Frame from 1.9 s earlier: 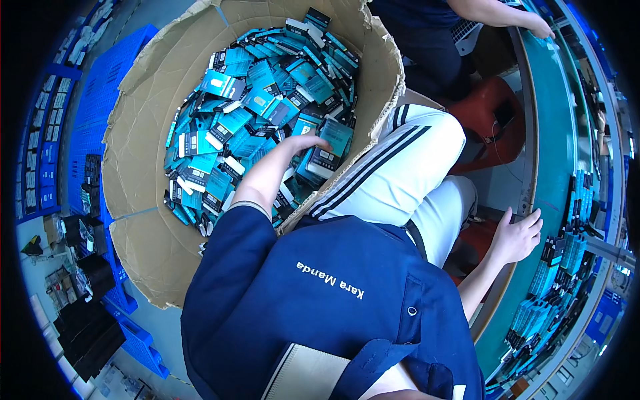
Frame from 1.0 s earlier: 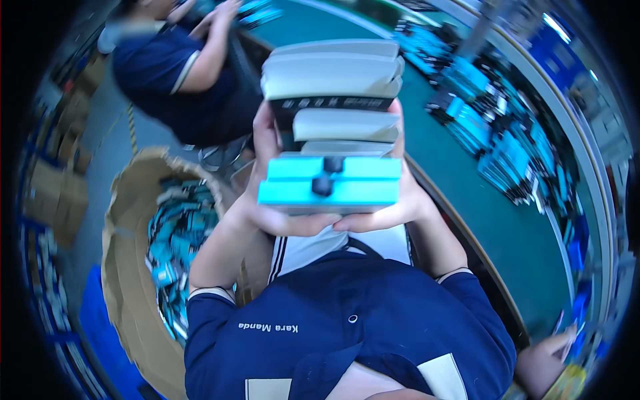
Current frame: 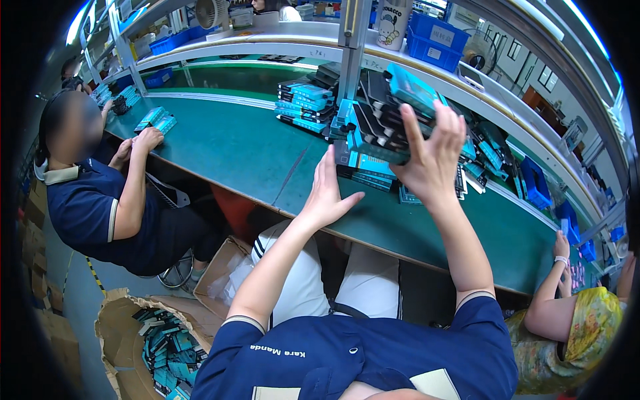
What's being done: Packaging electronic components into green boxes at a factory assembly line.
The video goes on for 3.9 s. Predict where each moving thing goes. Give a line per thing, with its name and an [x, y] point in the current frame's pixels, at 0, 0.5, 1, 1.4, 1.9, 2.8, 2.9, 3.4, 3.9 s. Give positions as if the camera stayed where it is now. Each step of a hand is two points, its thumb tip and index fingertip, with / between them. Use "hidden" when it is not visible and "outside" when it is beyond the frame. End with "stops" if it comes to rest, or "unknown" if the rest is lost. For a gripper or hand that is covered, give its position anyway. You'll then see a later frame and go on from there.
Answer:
thick stack of teal boxes: [398, 112] [383, 116] [386, 130] [377, 142] stops
small bunch of teal boxes: hidden hidden hidden hidden hidden hidden [233, 347] [140, 252] [390, 104]
clear tray with pink component: hidden hidden [526, 243] [526, 243] [509, 240] [482, 234] [480, 234] [474, 241] [481, 240]
left hand: [359, 194]/[328, 145] [366, 168]/[346, 133] [362, 183]/[366, 148] [330, 200]/[332, 178] [223, 368]/[215, 371] [257, 371]/[253, 366] [240, 361]/[238, 357] [152, 288]/[139, 248] [446, 138]/[448, 128]
right hand: [399, 155]/[405, 103] [365, 174]/[378, 125] [376, 181]/[376, 151] [501, 231]/[513, 225] [515, 227]/[515, 224] [481, 226]/[495, 220] [481, 229]/[494, 226] [473, 243]/[486, 238] [467, 254]/[483, 247]

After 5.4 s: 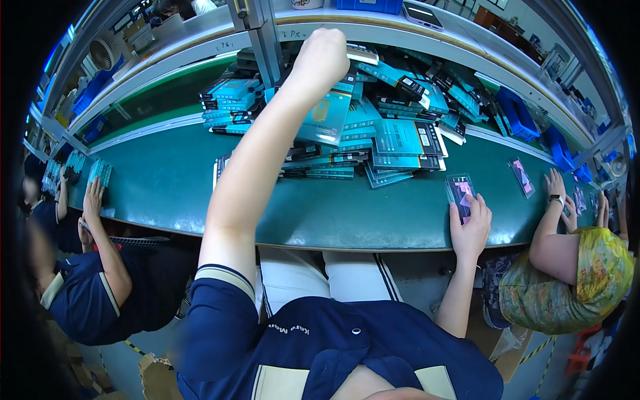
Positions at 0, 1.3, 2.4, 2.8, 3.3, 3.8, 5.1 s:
small bunch of teal boxes: [325, 108] [325, 89] stops
teal and black box: hidden [350, 227] [349, 226] [327, 224] [185, 191] [124, 196] [124, 196]
teal and black box: [222, 170] [222, 170] [222, 170] [222, 170] [222, 170] [262, 230] [346, 221]
clear tray with pink component: [521, 177] [521, 177] [521, 177] [521, 177] [506, 184] [463, 212] [397, 252]
left hand: [334, 55]/[339, 47] [317, 227]/[313, 220] [344, 181]/[330, 172] [310, 231]/[299, 200] [187, 192]/[170, 181] [254, 244]/[254, 234] [368, 239]/[371, 193]
right hand: [455, 208]/[469, 198] [453, 217]/[467, 205] [372, 174]/[375, 165] [330, 281]/[348, 277] [501, 199]/[511, 196] [454, 224]/[469, 220] [376, 200]/[377, 197]

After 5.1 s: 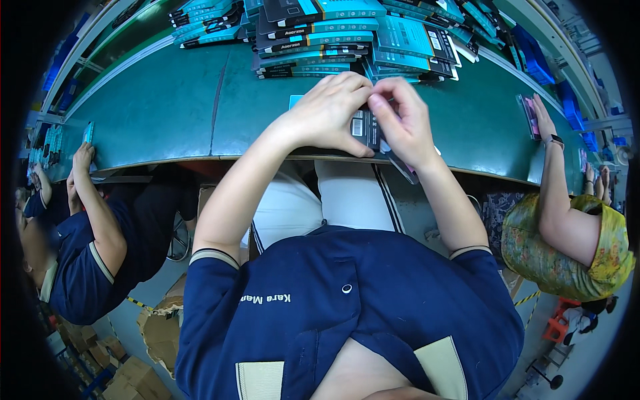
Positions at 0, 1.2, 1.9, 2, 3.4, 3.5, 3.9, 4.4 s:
teal and black box: [340, 125] [352, 91] [363, 101] [363, 97] [196, 121] [198, 115] [90, 139] [90, 139]
teal and black box: [417, 40] [417, 40] [417, 40] [417, 40] [417, 40] [422, 46] [374, 126] [359, 128]
clear tray with pink component: [527, 116] [527, 116] [527, 116] [527, 116] [527, 116] [527, 116] [527, 116] [446, 131]
left hand: [367, 149]/[371, 96] [375, 96]/[333, 70] [358, 94]/[329, 97] [361, 98]/[332, 99] [187, 129]/[173, 115] [218, 118]/[202, 98] [400, 166]/[410, 127] [386, 157]/[382, 105]
right hand: [377, 100]/[378, 98] [384, 81]/[378, 57] [383, 113]/[364, 84] [391, 111]/[367, 82] [425, 69]/[431, 37] [437, 78]/[435, 47] [496, 107]/[506, 94] [439, 155]/[451, 136]

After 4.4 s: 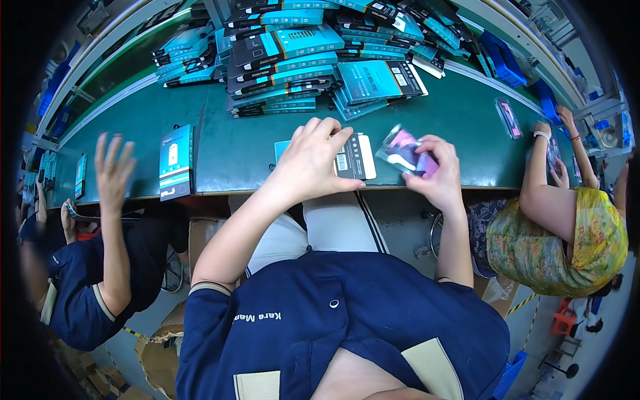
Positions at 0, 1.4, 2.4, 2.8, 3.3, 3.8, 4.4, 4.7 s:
teal and black box: [325, 160] [243, 173] [94, 170] stops
teal and black box: [381, 81] [381, 81] [377, 129] [371, 164] [353, 127] [331, 137] [248, 161] [182, 167]
clear tray with pink component: [509, 118] [509, 118] [450, 141] [436, 164] hidden hidden hidden hidden
left hand: [356, 184]/[348, 134] [243, 174]/[216, 145] [386, 142]/[404, 117] [378, 196]/[376, 140] [369, 163]/[328, 108] [327, 120]/[308, 104] [237, 173]/[212, 145] [180, 166]/[166, 155]
right hand: [409, 175]/[419, 156] [332, 168]/[347, 170] [448, 151]/[467, 137] [433, 181]/[446, 161] [392, 137]/[371, 110] [362, 122]/[373, 111] [315, 189]/[339, 184] [407, 103]/[418, 84]

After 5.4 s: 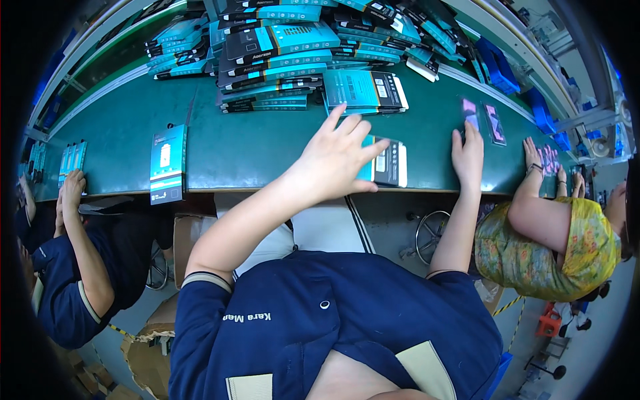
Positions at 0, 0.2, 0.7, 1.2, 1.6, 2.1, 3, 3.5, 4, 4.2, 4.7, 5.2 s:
teal and black box: [365, 162] [347, 158] [335, 123] [291, 133] [275, 162] [167, 157] [146, 150] stops
teal and black box: [366, 90] [366, 90] [366, 90] [366, 90] [366, 90] [368, 87] [330, 155] [324, 154] [302, 125] [300, 126] [158, 153] [136, 163]
teal and black box: hidden hidden hidden hidden hidden hidden [366, 92] [366, 92] [366, 92] [366, 92] [366, 92] [350, 139]
clear tray with pink component: [470, 117] [438, 151] hidden hidden hidden hidden hidden hidden hidden hidden hidden hidden
clear tray with pink component: [494, 124] [494, 124] [494, 124] [494, 124] [494, 124] [494, 124] [457, 120] hidden hidden hidden hidden hidden
left hand: [373, 183]/[387, 140] [356, 186]/[359, 137] [347, 166]/[328, 99] [290, 114]/[272, 103] [256, 141]/[245, 118] [189, 161]/[162, 136] [345, 184]/[339, 141] [345, 181]/[344, 126] [298, 111]/[277, 103] [296, 110]/[279, 102] [155, 152]/[131, 134] [338, 182]/[341, 147]
right hand: [456, 133]/[466, 125] [430, 163]/[448, 154] [389, 154]/[382, 122] [327, 116]/[336, 100] [295, 179]/[316, 175] [380, 112]/[384, 62] [444, 132]/[460, 124] [385, 168]/[380, 152] [333, 111]/[333, 100] [324, 111]/[342, 96] [321, 150]/[339, 132] [445, 117]/[453, 107]

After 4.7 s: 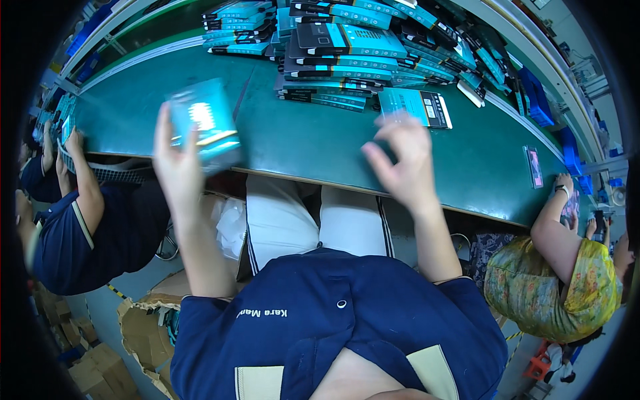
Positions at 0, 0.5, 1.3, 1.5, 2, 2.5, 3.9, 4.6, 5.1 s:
teal and black box: [205, 127] [181, 131] stops
teal and black box: [415, 108] [395, 148] [349, 162] [372, 129] [358, 141] [297, 146] [175, 128] stops
teal and black box: hidden hidden hidden hidden hidden hidden [351, 154] [332, 148] [355, 136]
clear tray with pink component: [534, 167] [534, 167] [402, 170] hidden hidden hidden hidden hidden hidden
clear tray with pink component: hidden hidden hidden hidden hidden [524, 166] [524, 166] [401, 152] hidden
left hand: [199, 126]/[174, 103] [378, 187]/[385, 155] [349, 182]/[358, 131] [375, 172]/[364, 102] [347, 116]/[330, 107] [286, 141]/[274, 109] [344, 162]/[352, 133] [340, 179]/[334, 133] [373, 166]/[335, 101]
right hand: [367, 154]/[386, 140] [481, 141]/[490, 133] [407, 187]/[406, 169] [412, 153]/[409, 122] [378, 128]/[387, 118] [310, 196]/[333, 197] [482, 161]/[491, 155] [406, 180]/[414, 157] [387, 140]/[367, 111]

